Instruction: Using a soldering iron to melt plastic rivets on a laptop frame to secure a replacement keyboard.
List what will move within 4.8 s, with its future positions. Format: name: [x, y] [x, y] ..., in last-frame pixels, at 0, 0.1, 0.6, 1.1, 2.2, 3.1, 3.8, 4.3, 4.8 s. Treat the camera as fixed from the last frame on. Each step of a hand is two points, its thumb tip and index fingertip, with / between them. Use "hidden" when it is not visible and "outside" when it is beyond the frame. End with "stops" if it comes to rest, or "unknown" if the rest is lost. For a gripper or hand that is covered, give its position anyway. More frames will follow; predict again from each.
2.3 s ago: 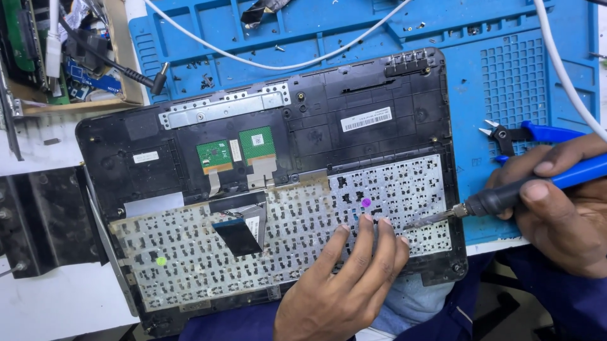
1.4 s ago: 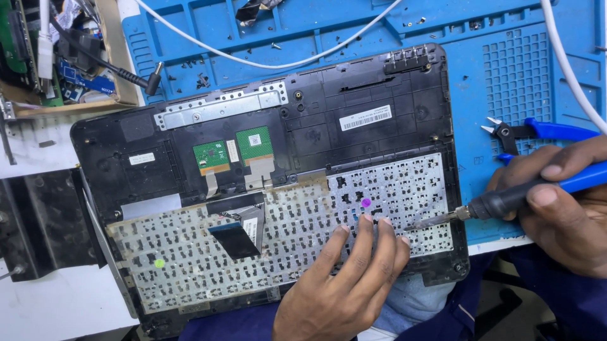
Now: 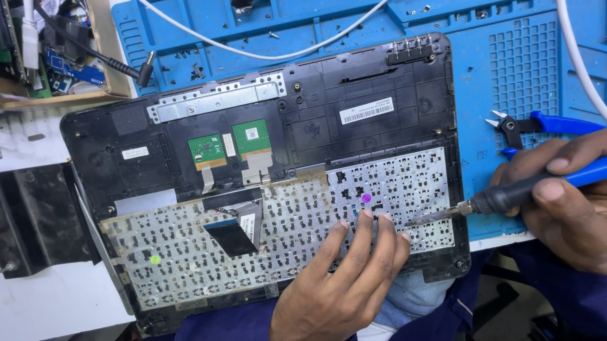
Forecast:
blue and black soldering iron: [524, 190] [526, 189] [563, 185] [555, 182] [510, 190] [507, 191] [511, 202] stops
left hand: [399, 261]/[402, 234] [399, 259]/[401, 233] [401, 257]/[399, 224] [390, 276]/[392, 251] [390, 261]/[384, 244] stops
right hand: [547, 186]/[557, 170] [551, 182]/[563, 166] [589, 166]/[590, 151] [571, 164]/[579, 151] [513, 186]/[510, 176] [510, 186]/[500, 180] [523, 200]/[524, 181] [515, 206]/[489, 189] [517, 203]/[511, 185]

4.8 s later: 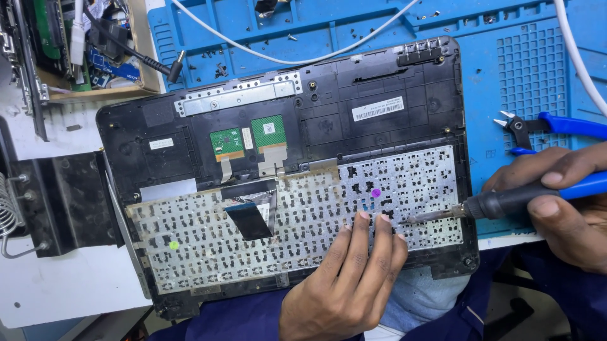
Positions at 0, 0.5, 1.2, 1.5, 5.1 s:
blue and black soldering iron: [520, 198] [520, 196] [546, 190] [583, 184] [605, 236]
left hand: [402, 250]/[395, 233] [400, 254]/[397, 235] [402, 256]/[398, 235] [389, 248]/[401, 225] unknown
right hand: [528, 198]/[523, 181] [526, 193]/[503, 192] [572, 186]/[573, 169] outside/[602, 149] outside

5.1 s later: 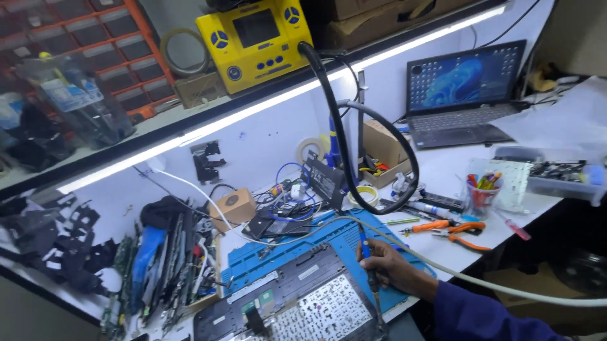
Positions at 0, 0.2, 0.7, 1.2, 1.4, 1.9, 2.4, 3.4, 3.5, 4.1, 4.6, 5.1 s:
right hand: [357, 263]/[360, 260] [354, 266]/[355, 263] [358, 263]/[358, 258] [355, 257]/[356, 255] [357, 256]/[359, 258] [358, 254]/[360, 256] [357, 254]/[358, 254] [363, 264]/[364, 262] [364, 265]/[366, 262] [363, 272]/[364, 268] [365, 278]/[367, 274] [364, 278]/[366, 273]

